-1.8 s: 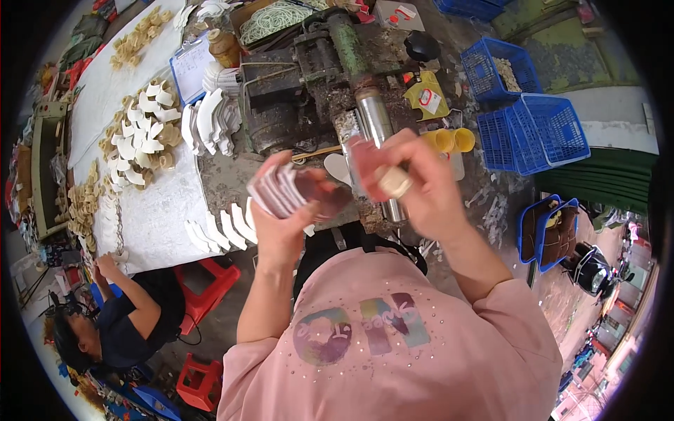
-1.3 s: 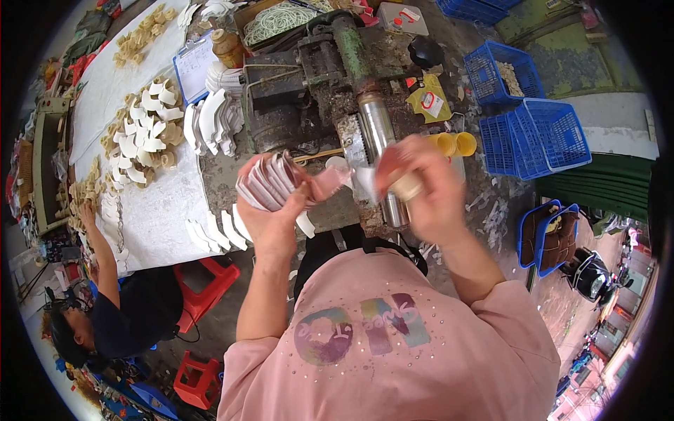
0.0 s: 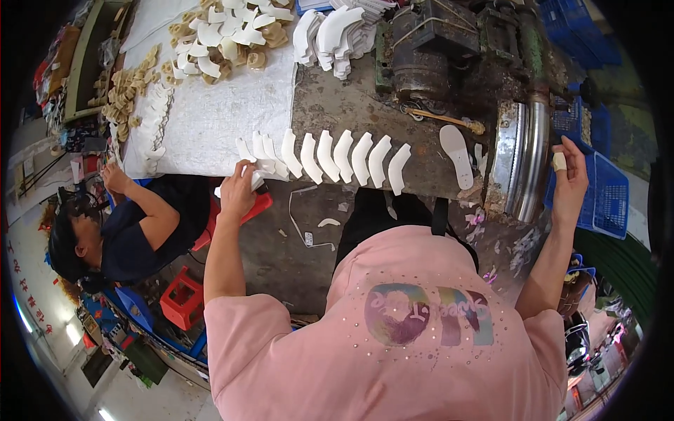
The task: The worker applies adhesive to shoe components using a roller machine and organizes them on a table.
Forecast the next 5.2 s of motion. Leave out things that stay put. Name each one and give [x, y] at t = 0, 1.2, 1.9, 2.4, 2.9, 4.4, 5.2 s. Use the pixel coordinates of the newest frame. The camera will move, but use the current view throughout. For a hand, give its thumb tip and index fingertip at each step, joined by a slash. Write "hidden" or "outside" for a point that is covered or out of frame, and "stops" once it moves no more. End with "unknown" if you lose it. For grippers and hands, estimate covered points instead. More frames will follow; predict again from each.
stack of curved white and pink shoe pieces: [240, 186] [437, 138] [462, 170] [364, 132] [392, 131] [478, 137] [400, 136]
curved white and pink shoe piece: hidden [480, 152] [498, 167] [362, 96] [369, 100] stops
curved white and pink shoe piece: hidden hidden hidden hidden hidden [557, 179] [447, 130]
left hand: [247, 190]/[252, 169] [467, 164]/[445, 111] [451, 187]/[471, 148] [357, 139]/[366, 113] [416, 160]/[406, 117] [508, 160]/[480, 101] [396, 153]/[409, 116]
right hand: [559, 157]/[562, 137] [507, 168]/[516, 167] [545, 161]/[546, 148] [549, 156]/[552, 141] [531, 170]/[536, 154] [549, 184]/[554, 185] [554, 146]/[555, 135]

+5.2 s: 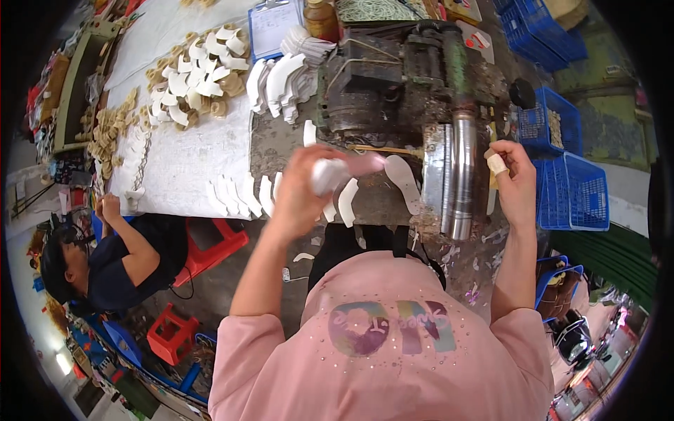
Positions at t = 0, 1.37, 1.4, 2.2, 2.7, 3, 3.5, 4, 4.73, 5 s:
stack of curved white and pink shoe pieces: [329, 175] [293, 186] [292, 185] [226, 191] [308, 186] [348, 195] [370, 184] [390, 196] [275, 174] [322, 177]
curved white and pink shoe piece: [365, 164] [293, 151] [293, 151] [288, 146] stops
curved white and pink shoe piece: hidden hidden hidden hidden [341, 182] [378, 190] [487, 158] [429, 188] [275, 142] [278, 146]
left hand: [328, 191]/[334, 155] [292, 198]/[306, 173] [292, 199]/[305, 173] [248, 199]/[235, 170] [344, 209]/[318, 148] [388, 221]/[356, 153] [380, 203]/[377, 159] [385, 216]/[393, 178] [267, 184]/[277, 164] [350, 201]/[336, 150]
right hand: [489, 156]/[489, 145] [299, 137]/[289, 131] [298, 136]/[288, 129] [280, 135]/[274, 128] [352, 196]/[357, 184] [384, 202]/[399, 198] [497, 172]/[500, 170] [485, 165]/[486, 154] [499, 170]/[501, 155] [385, 199]/[390, 180]

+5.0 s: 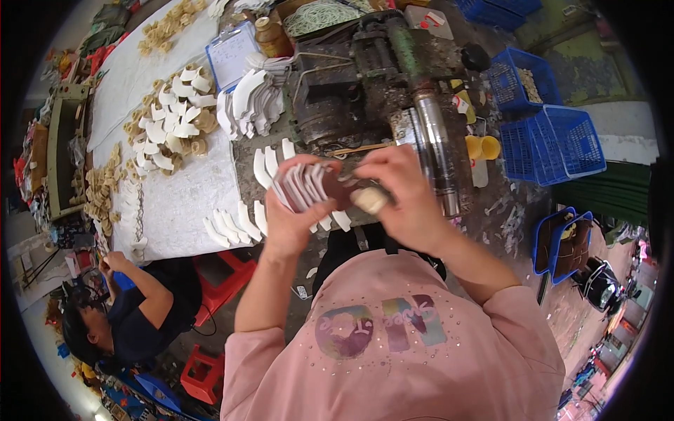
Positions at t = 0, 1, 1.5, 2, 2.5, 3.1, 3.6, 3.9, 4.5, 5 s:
stack of curved white and pink shoe pieces: [304, 186] [360, 174] [371, 184] [404, 200] [278, 179] [253, 203] [320, 178] [344, 177] [361, 177] [359, 165]
curved white and pink shoe piece: hidden [385, 163] [406, 172] [451, 156] [311, 156] [245, 174] stops
curved white and pink shoe piece: hidden hidden hidden hidden hidden hidden [348, 169] [366, 170] [380, 167] [397, 169]
left hand: [335, 203]/[312, 158] [398, 186]/[364, 141] [412, 193]/[367, 144] [392, 213]/[404, 168] [282, 193]/[281, 160] [244, 209]/[253, 192] [362, 195]/[336, 151] [381, 189]/[345, 148] [401, 186]/[361, 145] [397, 172]/[362, 138]
right hand: [368, 194]/[367, 175] [396, 176]/[400, 162] [415, 183]/[420, 175] [454, 154]/[456, 146] [467, 137]/[464, 123] [474, 136]/[472, 118] [364, 183]/[363, 167] [381, 177]/[388, 168] [393, 178]/[394, 162] [431, 176]/[432, 163]

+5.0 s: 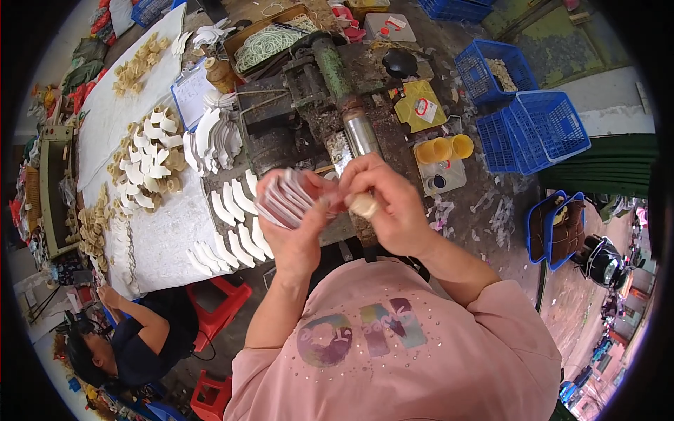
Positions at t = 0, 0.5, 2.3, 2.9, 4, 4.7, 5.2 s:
stack of curved white and pink shoe pieces: [286, 199] [356, 214] [276, 218] [302, 217] [290, 224] [194, 240] [237, 214]
curved white and pink shoe piece: [329, 196] [361, 178] [206, 215] stops
curved white and pink shoe piece: hidden hidden [317, 194] [340, 195] [327, 200] [193, 220] [195, 223]
left hand: [323, 200]/[289, 172] [347, 230]/[350, 190] [312, 223]/[278, 190] [340, 221]/[298, 188] [294, 242]/[287, 204] [192, 245]/[195, 231] [268, 223]/[242, 183]
right hand: [362, 198]/[356, 186] [401, 155]/[394, 148] [317, 215]/[315, 200] [340, 211]/[339, 198] [419, 149]/[410, 130] [414, 140]/[412, 122] [281, 228]/[290, 213]

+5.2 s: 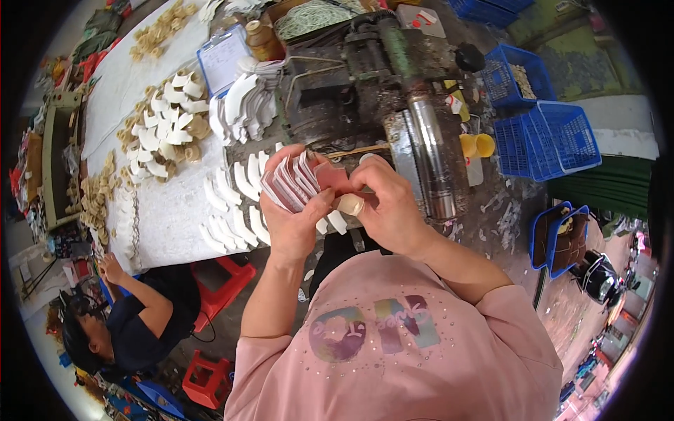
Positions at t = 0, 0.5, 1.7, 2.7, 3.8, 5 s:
stack of curved white and pink shoe pieces: [293, 182] [393, 203] [213, 210] [194, 234] [184, 224] [344, 176]
curved white and pink shoe piece: [332, 177] [460, 147] [198, 186] [202, 190] stops
left hand: [330, 195]/[300, 148] [384, 214]/[397, 171] [210, 217]/[212, 206] [200, 238]/[195, 220] [192, 228]/[182, 212] [373, 177]/[328, 142]
right hand: [338, 203]/[350, 187] [468, 154]/[467, 155] [223, 72]/[223, 62] [233, 84]/[219, 70] [226, 88]/[214, 80] [419, 171]/[424, 166]

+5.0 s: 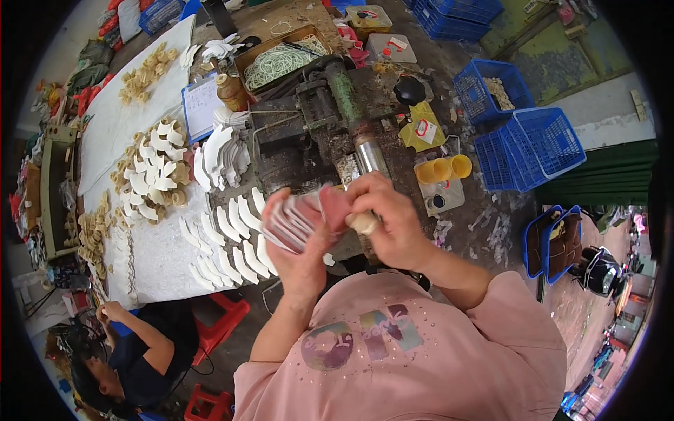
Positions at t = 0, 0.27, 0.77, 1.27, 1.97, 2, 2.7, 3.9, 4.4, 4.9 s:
stack of curved white and pink shoe pieces: [294, 223] [302, 229] [326, 240] [210, 252] [347, 244] [350, 244] [247, 243] [180, 241] [177, 242] [154, 227]
curved white and pink shoe piece: [334, 207] [406, 174] [362, 216] [354, 220] hidden hidden hidden hidden [182, 262] [176, 247]
left hand: [318, 222]/[279, 193] [317, 238]/[297, 207] [323, 260]/[319, 224] [221, 263]/[218, 236] [353, 264]/[356, 220] [355, 263]/[358, 218] [253, 260]/[249, 230] [181, 251]/[178, 238] [184, 251]/[181, 236] [165, 232]/[160, 218]
right hand: [357, 212]/[360, 208] [424, 176]/[421, 170] [415, 172]/[412, 160] [408, 166]/[406, 153] [412, 169]/[410, 156] [414, 167]/[412, 153] [425, 149]/[420, 136] [422, 166]/[422, 152] [456, 167]/[455, 154] [432, 161]/[428, 146]

